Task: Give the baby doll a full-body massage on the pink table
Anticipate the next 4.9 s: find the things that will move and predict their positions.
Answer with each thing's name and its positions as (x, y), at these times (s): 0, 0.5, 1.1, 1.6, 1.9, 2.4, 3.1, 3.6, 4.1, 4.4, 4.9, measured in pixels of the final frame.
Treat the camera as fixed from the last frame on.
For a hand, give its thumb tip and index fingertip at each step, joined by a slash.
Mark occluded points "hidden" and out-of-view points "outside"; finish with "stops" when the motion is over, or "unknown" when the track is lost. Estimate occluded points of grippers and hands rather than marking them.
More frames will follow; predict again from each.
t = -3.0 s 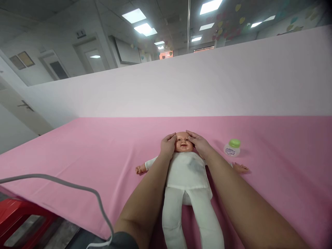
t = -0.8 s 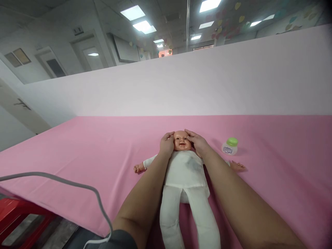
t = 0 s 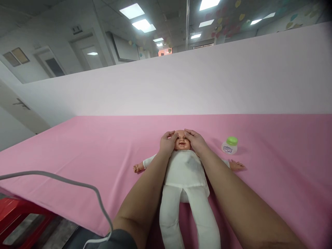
right hand: (184, 133)/(183, 130) (187, 133)/(185, 128) (182, 148)/(188, 129) (186, 148)/(187, 130) (187, 144)/(185, 131) (182, 146)/(186, 129) (184, 144)/(186, 130) (184, 143)/(186, 130) (185, 140)/(184, 132) (181, 145)/(185, 131) (185, 142)/(184, 132)

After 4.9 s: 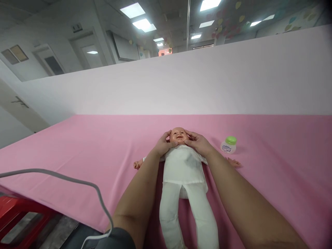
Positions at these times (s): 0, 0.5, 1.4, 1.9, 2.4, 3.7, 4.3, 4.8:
left hand: (178, 143)/(172, 131) (179, 142)/(172, 131) (178, 141)/(172, 131) (181, 143)/(172, 130) (174, 136)/(172, 130) (175, 138)/(171, 130) (173, 131)/(171, 128) (216, 132)/(216, 137)
right hand: (184, 141)/(184, 131) (183, 141)/(183, 130) (185, 137)/(182, 131) (182, 143)/(183, 130) (187, 137)/(183, 132) (186, 139)/(182, 133) (201, 133)/(197, 129) (237, 135)/(230, 131)

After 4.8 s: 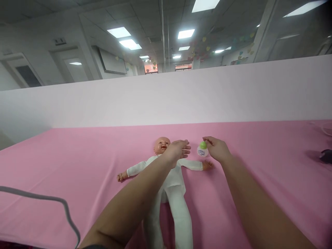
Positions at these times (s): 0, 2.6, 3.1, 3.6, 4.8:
right hand: (207, 142)/(203, 138) (156, 192)/(159, 165) (154, 223)/(158, 178) (172, 205)/(170, 181) (182, 183)/(178, 161)

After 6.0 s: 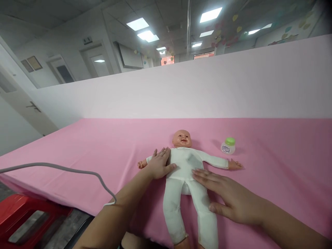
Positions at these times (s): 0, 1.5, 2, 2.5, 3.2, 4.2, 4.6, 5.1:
left hand: (177, 166)/(172, 149) (186, 224)/(195, 182) (180, 169)/(180, 149) (179, 181)/(173, 151) (178, 183)/(174, 151) (181, 174)/(187, 160) (172, 166)/(173, 151) (171, 174)/(173, 155)

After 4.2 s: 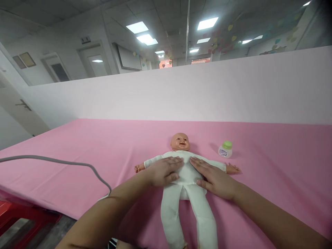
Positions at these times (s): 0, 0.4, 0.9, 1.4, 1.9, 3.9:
left hand: (180, 179)/(185, 164) (170, 170)/(171, 155) (169, 178)/(171, 158) (169, 179)/(170, 159) (172, 190)/(176, 165) (142, 172)/(140, 163)
right hand: (196, 183)/(190, 161) (197, 183)/(190, 162) (193, 197)/(179, 175) (197, 174)/(192, 155) (199, 185)/(193, 161) (233, 175)/(223, 162)

